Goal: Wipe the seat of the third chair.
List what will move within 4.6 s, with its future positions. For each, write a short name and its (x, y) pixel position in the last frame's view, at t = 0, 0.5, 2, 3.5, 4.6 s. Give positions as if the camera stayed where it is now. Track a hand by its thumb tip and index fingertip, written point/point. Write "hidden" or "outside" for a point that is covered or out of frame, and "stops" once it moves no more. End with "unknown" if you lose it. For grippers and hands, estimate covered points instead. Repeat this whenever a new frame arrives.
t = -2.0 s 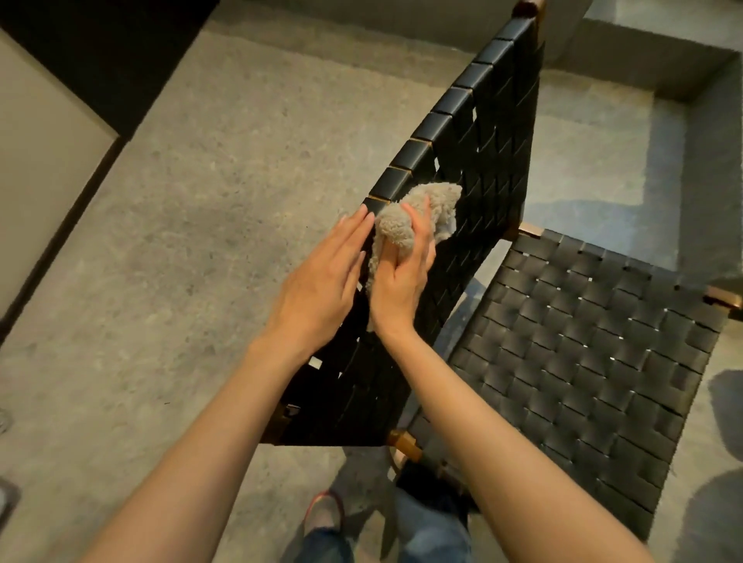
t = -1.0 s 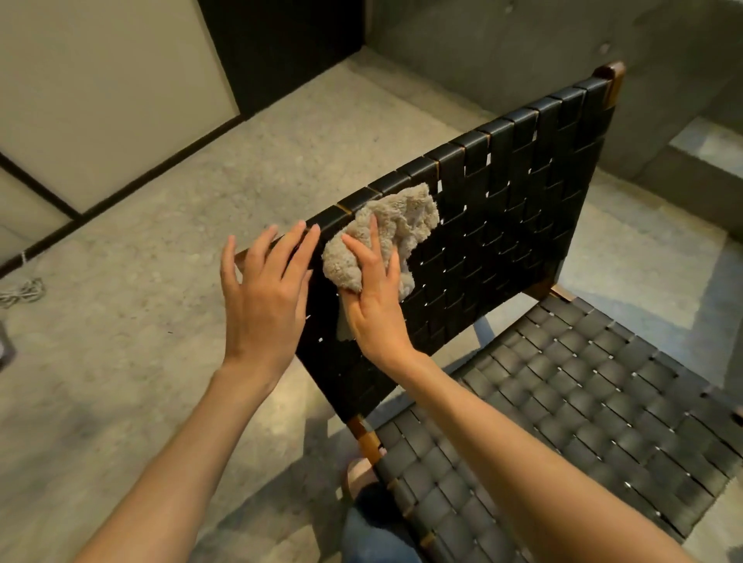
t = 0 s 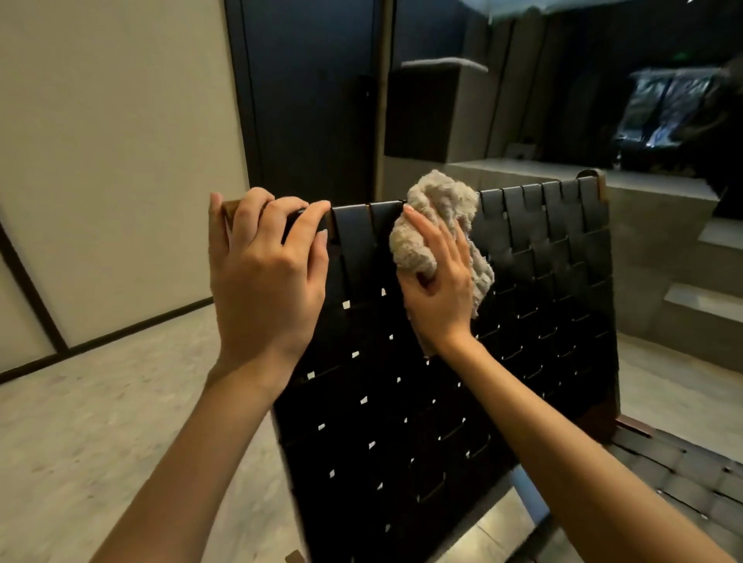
gray fluffy cleaning cloth: (439, 232) (408, 256) (486, 386) (405, 533) (381, 402)
left hand: (313, 225)/(308, 198) (299, 253)/(302, 208) (370, 390)/(392, 343) (300, 441)/(290, 372) (289, 416)/(276, 346)
right hand: (401, 258)/(410, 210) (371, 296)/(365, 245) (458, 396)/(478, 360) outside/(372, 517) (333, 444)/(339, 390)

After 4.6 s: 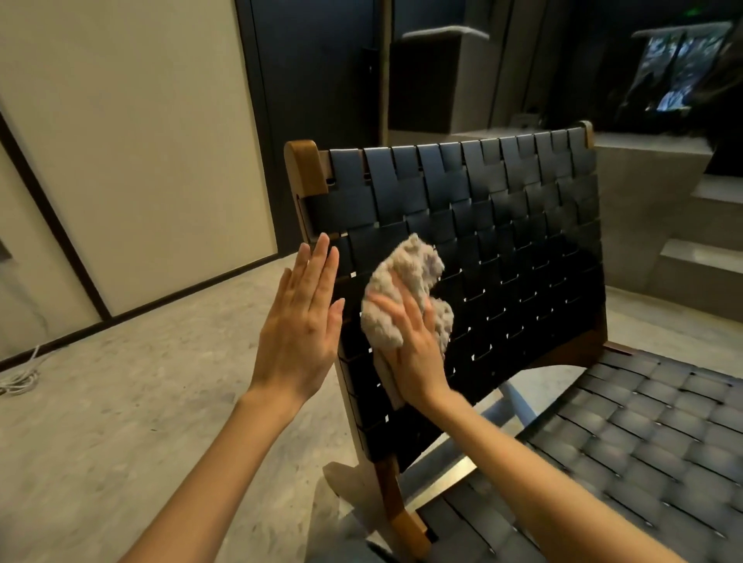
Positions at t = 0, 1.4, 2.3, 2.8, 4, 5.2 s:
gray fluffy cleaning cloth: (404, 297) (440, 186) (454, 280) (437, 398) (468, 454) hidden
left hand: (339, 301)/(329, 249) (385, 299)/(388, 251) (400, 317)/(407, 272) (381, 357)/(393, 316) (435, 361)/(445, 319) unknown
right hand: (370, 329)/(372, 289) (418, 191)/(440, 160) (421, 277)/(437, 243) (405, 421)/(430, 371) (453, 459)/(466, 457) unknown

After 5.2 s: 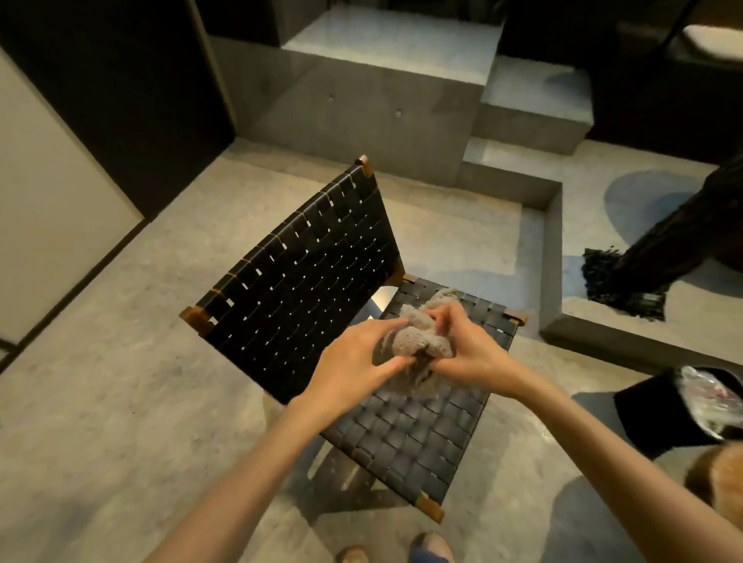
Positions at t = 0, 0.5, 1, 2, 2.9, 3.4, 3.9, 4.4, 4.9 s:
gray fluffy cleaning cloth: (418, 340) (562, 311) (556, 236) (454, 159) (385, 158) (365, 181) (368, 224) (390, 246) (351, 202)
left hand: (412, 356)/(411, 318) (521, 291)/(524, 287) (528, 228)/(522, 228) (444, 161)/(447, 160) (389, 153)/(377, 160) (369, 168)/(356, 170) (369, 225)/(363, 213) (394, 232)/(379, 240) (352, 192)/(345, 183)
right hand: (424, 360)/(431, 328) (578, 294)/(580, 282) (570, 206)/(567, 201) (468, 144)/(454, 147) (390, 142)/(373, 134) (368, 166)/(356, 157) (370, 177)/(364, 159) (371, 188)/(362, 174) (365, 173)/(360, 154)

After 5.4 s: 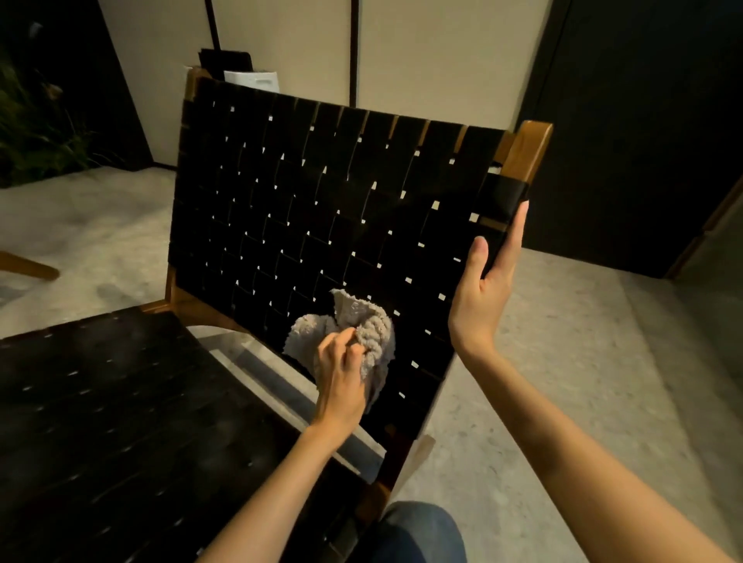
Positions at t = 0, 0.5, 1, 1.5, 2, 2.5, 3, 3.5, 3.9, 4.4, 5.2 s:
gray fluffy cleaning cloth: (346, 342) (366, 234) (359, 214) (312, 341) (321, 154) (272, 285) (350, 189) (438, 141) (474, 143) (479, 193) (392, 448)
left hand: (351, 369)/(360, 347) (389, 254)/(387, 224) (365, 232)/(379, 204) (328, 366)/(316, 327) (346, 147)/(336, 112) (283, 304)/(272, 278) (378, 189)/(372, 152) (505, 128)/(519, 100) (543, 152)/(576, 111) (492, 248)/(525, 222) (382, 501)/(391, 459)
right hand: (480, 240)/(524, 207) (479, 239)/(523, 204) (477, 241)/(521, 207) (481, 239)/(520, 208) (478, 239)/(523, 204) (479, 240)/(523, 206) (480, 237)/(525, 200) (477, 243)/(527, 192) (495, 286)/(515, 222) (509, 308)/(519, 253) (465, 412)/(454, 392)

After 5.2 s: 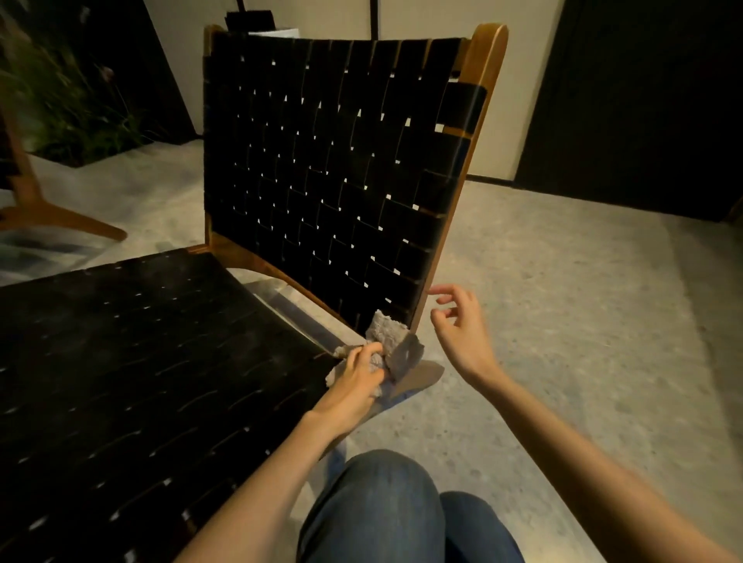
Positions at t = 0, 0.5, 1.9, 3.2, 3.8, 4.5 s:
gray fluffy cleaning cloth: (382, 348) (337, 361) (256, 179) (517, 31) (454, 73) (468, 37)
left hand: (372, 386)/(382, 358) (305, 396)/(336, 360) (230, 162)/(231, 160) (478, 37)/(458, 48) (433, 97)/(426, 111) (460, 18)/(435, 31)
right hand: (436, 309)/(425, 291) (345, 375)/(341, 353) (271, 184)/(272, 178) (554, 17)/(538, 25) (460, 47)/(449, 53) (465, 37)/(464, 49)

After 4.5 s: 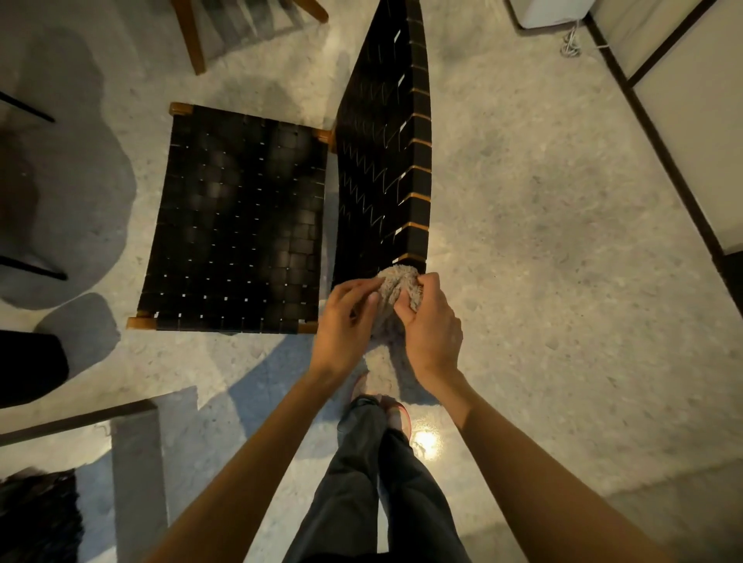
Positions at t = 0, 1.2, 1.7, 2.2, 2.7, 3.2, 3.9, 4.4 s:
gray fluffy cleaning cloth: (395, 296) (412, 199) (414, 68) outside outside (409, 32) (411, 195) (398, 272)
left hand: (374, 296)/(377, 276) (395, 172)/(396, 173) (399, 43)/(406, 33) outside outside (393, 53)/(388, 42) (377, 250)/(386, 237) (361, 341)/(365, 323)
right hand: (400, 290)/(412, 286) (426, 160)/(439, 130) (417, 24)/(421, 11) outside outside (418, 17)/outside (422, 204)/(409, 184) (408, 317)/(399, 281)

